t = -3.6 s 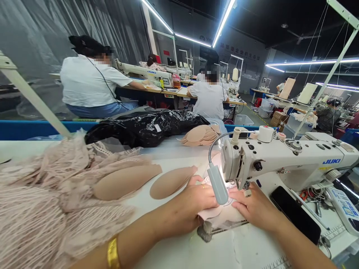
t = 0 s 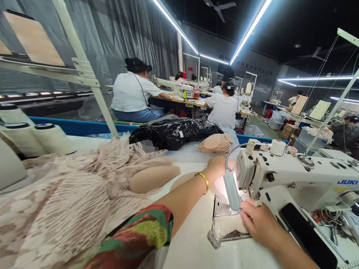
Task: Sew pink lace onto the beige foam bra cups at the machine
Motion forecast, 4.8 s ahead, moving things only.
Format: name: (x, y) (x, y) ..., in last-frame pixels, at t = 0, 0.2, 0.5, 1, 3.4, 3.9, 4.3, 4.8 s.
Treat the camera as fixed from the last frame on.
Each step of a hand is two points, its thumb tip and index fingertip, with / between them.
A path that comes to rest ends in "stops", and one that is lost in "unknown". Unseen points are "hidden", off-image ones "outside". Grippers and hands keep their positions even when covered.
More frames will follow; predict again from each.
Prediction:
lace-covered foam bra cup: (220, 184) (219, 180) (197, 163) (197, 200) hidden hidden hidden hidden
pink lace piece: hidden hidden hidden hidden (65, 232) outside outside outside
metal thread snips: hidden hidden hidden hidden (290, 238) (290, 238) (297, 236) (220, 256)
left hand: (234, 163)/(232, 159) (230, 156)/(227, 151) (200, 169)/(190, 156) (219, 211)/(212, 226) (70, 189)/(87, 185) unknown

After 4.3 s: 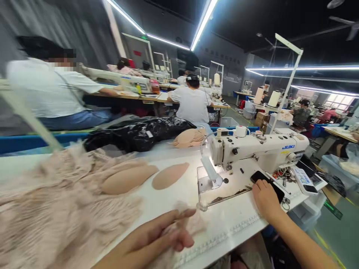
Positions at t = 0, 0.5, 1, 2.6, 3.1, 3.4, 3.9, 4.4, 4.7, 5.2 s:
pink lace piece: (183, 246) (184, 242) hidden (200, 226) (178, 226) (183, 224) (188, 229) (194, 239) (185, 192) (176, 196)
beige foam bra cup: (170, 176) (170, 176) (170, 176) (170, 176) (170, 176) (171, 179) (169, 212) (173, 246) (181, 191) (204, 194)
metal thread snips: (258, 190) (202, 211) (243, 183) stops
right hand: (252, 188)/(250, 193) (211, 212)/(211, 218) (235, 199)/(230, 192) (204, 208)/(200, 201) (205, 191)/(210, 201) (206, 188)/(210, 197) (213, 181)/(207, 196) (200, 211)/(200, 215) (207, 199)/(199, 204) (216, 194)/(211, 199)

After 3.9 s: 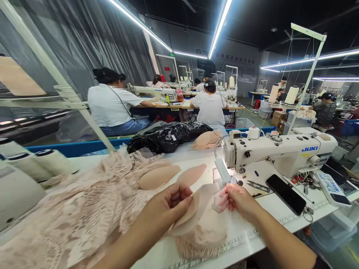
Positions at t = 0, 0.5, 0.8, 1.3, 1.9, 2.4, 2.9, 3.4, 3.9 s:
pink lace piece: (205, 228) (209, 240) (201, 192) (195, 194) (195, 192) (196, 184) (197, 181) (195, 180) (201, 208)
beige foam bra cup: (188, 209) (190, 244) (197, 191) (220, 194) (220, 193) (221, 193) (222, 193) (218, 185) (209, 213)
left hand: (193, 194)/(189, 199) (212, 225)/(212, 213) (188, 197)/(185, 206) (208, 203)/(214, 209) (220, 196)/(225, 200) (224, 190)/(229, 191) (223, 187)/(227, 190) (216, 180)/(218, 186) (209, 226)/(216, 221)
right hand: (227, 183)/(222, 196) (215, 212)/(216, 215) (222, 201)/(214, 205) (232, 194)/(227, 199) (237, 194)/(230, 200) (240, 192)/(231, 195) (240, 193)/(232, 196) (237, 191)/(231, 194) (221, 219)/(221, 210)

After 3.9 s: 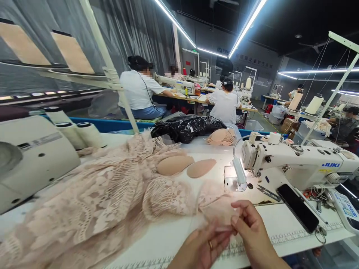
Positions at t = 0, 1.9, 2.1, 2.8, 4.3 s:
pink lace piece: (213, 203) (237, 218) (238, 221) (248, 221) (241, 199)
beige foam bra cup: (222, 211) (235, 209) (234, 207) (243, 207) (237, 190)
right hand: (232, 219)/(231, 210) (239, 203)/(237, 210) (242, 194)/(239, 202) (248, 192)/(244, 198) (256, 187)/(250, 192)

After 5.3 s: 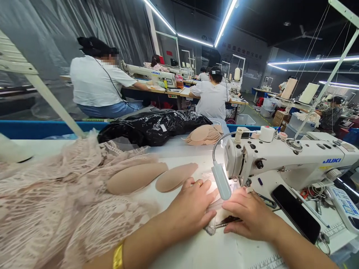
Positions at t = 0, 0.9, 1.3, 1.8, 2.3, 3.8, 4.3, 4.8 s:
pink lace piece: (219, 209) (225, 211) (231, 207) (228, 209) (227, 209) (229, 205) (221, 194) (219, 181)
beige foam bra cup: (218, 203) (223, 207) (223, 212) (224, 206) (223, 204) (222, 198) (217, 189) (216, 176)
left hand: (212, 210)/(213, 206) (220, 242)/(219, 219) (207, 221)/(213, 226) (204, 210)/(210, 214) (214, 206)/(215, 214) (217, 216)/(214, 222) (221, 211)/(217, 220) (219, 204)/(219, 205)
right hand: (223, 227)/(224, 213) (242, 197)/(234, 201) (242, 208)/(241, 213) (235, 201)/(232, 201) (237, 199)/(233, 201) (240, 199)/(234, 202) (237, 207)/(233, 212) (237, 200)/(232, 202)

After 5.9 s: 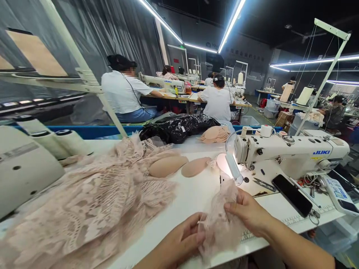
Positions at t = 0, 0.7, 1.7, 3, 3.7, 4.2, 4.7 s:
pink lace piece: (220, 220) (215, 227) (208, 220) (205, 185) (206, 198) (207, 198) (214, 184)
beige foam bra cup: (196, 167) (196, 167) (188, 200) (221, 188) (225, 194) (226, 195) (229, 192)
left hand: (210, 225)/(212, 224) (213, 202)/(207, 211) (197, 183)/(192, 188) (209, 200)/(214, 206) (222, 194)/(227, 199) (224, 194)/(229, 199) (227, 186)/(233, 188)
right hand: (224, 209)/(219, 202) (227, 195)/(231, 201) (233, 183)/(228, 194) (234, 195)/(231, 201) (238, 197)/(231, 202) (240, 194)/(234, 197) (242, 188)/(236, 190)

